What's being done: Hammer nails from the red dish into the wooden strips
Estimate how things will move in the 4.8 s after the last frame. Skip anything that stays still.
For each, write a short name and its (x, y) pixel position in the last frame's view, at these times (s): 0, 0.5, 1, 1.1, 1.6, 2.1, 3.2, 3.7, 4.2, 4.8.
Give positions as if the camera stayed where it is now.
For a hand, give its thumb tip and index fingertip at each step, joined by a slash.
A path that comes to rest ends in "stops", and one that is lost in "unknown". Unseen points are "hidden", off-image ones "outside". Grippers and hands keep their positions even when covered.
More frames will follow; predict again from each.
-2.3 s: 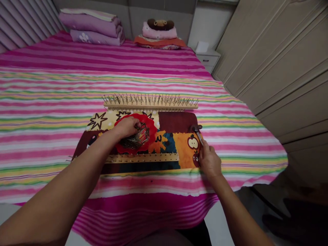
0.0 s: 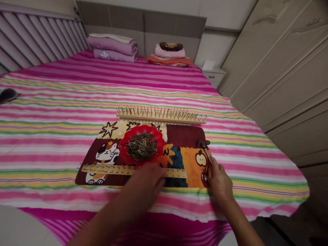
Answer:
claw hammer with black grip: (209, 157) (195, 149) stops
left hand: (163, 181)/(164, 183) outside unknown
right hand: (209, 166)/(210, 157) (197, 156)/(195, 148) (142, 146)/(138, 133) (140, 148)/(138, 134) (146, 142)/(146, 140) (156, 137)/(154, 138) (145, 142)/(148, 144) (148, 142)/(148, 144) (144, 144)/(142, 145) (156, 157)/(163, 153)

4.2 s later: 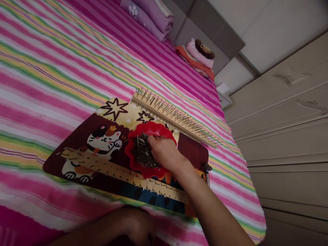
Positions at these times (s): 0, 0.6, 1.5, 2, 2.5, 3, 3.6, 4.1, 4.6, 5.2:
claw hammer with black grip: (208, 180) (208, 180) (210, 191) (208, 191) (220, 215) (214, 230) (207, 229) (204, 238) (209, 245) outside
thin metal nail: hidden (181, 185) (173, 192) (169, 195) (169, 195) (170, 193) hidden hidden hidden hidden
left hand: outside (164, 214)/(163, 206) (170, 226)/(160, 211) (168, 203)/(165, 196) (167, 202)/(167, 196) (169, 199)/(168, 192) (169, 201)/(169, 195) (163, 200)/(162, 195) (166, 198)/(164, 194) (167, 197)/(166, 192)
right hand: (153, 146)/(149, 144) (184, 183)/(190, 178) (218, 206)/(214, 196) (208, 202)/(206, 194) (219, 243)/(215, 223) outside/(211, 238) outside/(203, 244) outside outside outside

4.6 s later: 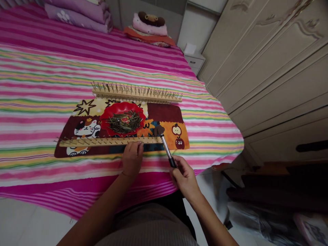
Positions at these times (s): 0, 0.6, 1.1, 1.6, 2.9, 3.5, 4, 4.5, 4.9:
claw hammer with black grip: (168, 151) (158, 157) (155, 160) (185, 132) (178, 128) stops
partly nailed wooden strip: (111, 141) (114, 141) (114, 142) (116, 142) (102, 142) stops
left hand: (142, 144)/(143, 144) (144, 144)/(145, 144) (144, 144)/(144, 147) (142, 144)/(143, 146) (139, 168)/(140, 172) stops
right hand: (170, 168)/(170, 160) (164, 171)/(161, 163) (162, 171)/(158, 165) (186, 140)/(187, 136) (143, 120)/(141, 121) (143, 121)/(142, 124) (140, 113)/(140, 115) (124, 130)/(122, 125) (130, 118)/(128, 118)

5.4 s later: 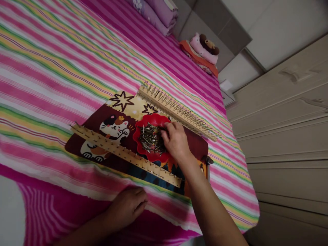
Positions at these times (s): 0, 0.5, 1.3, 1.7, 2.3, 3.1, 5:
claw hammer with black grip: (209, 174) (209, 174) (209, 174) (209, 174) (209, 174) (209, 174) (233, 204)
thin metal nail: hidden hidden hidden hidden hidden (158, 139) (162, 193)
left hand: (145, 201)/(142, 206) (145, 201)/(142, 206) (145, 201)/(142, 205) (145, 200)/(143, 205) (143, 201)/(142, 206) (143, 200)/(142, 205) (166, 195)/(157, 187)
right hand: (161, 132)/(161, 125) (158, 133)/(154, 129) (149, 133)/(148, 134) (151, 135)/(148, 136) (157, 136)/(153, 138) (161, 137)/(161, 136) (219, 201)/(218, 197)

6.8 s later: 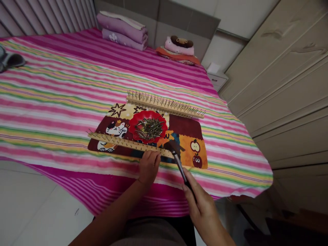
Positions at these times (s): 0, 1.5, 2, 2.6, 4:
claw hammer with black grip: (181, 169) (199, 146) (199, 146) (200, 147) (188, 172)
thin metal nail: hidden hidden (149, 138) (164, 153) hidden
left hand: (159, 154)/(161, 155) (142, 131)/(141, 133) (150, 138)/(146, 138) (163, 157)/(164, 156) (164, 156)/(166, 156)
right hand: (186, 187)/(184, 167) (200, 155)/(200, 150) (200, 155)/(201, 150) (199, 154)/(201, 149) (194, 189)/(189, 172)

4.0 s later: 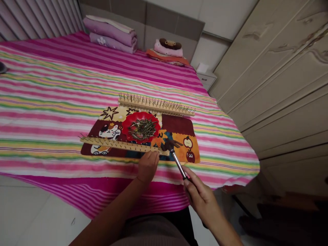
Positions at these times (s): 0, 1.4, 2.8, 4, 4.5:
claw hammer with black grip: (179, 165) (194, 143) stops
left hand: (158, 154)/(160, 154) (157, 159)/(158, 155) (132, 123)/(132, 122) (134, 122)/(134, 123) (144, 125)/(143, 123)
right hand: (186, 181)/(182, 167) (195, 149)/(196, 145) stops

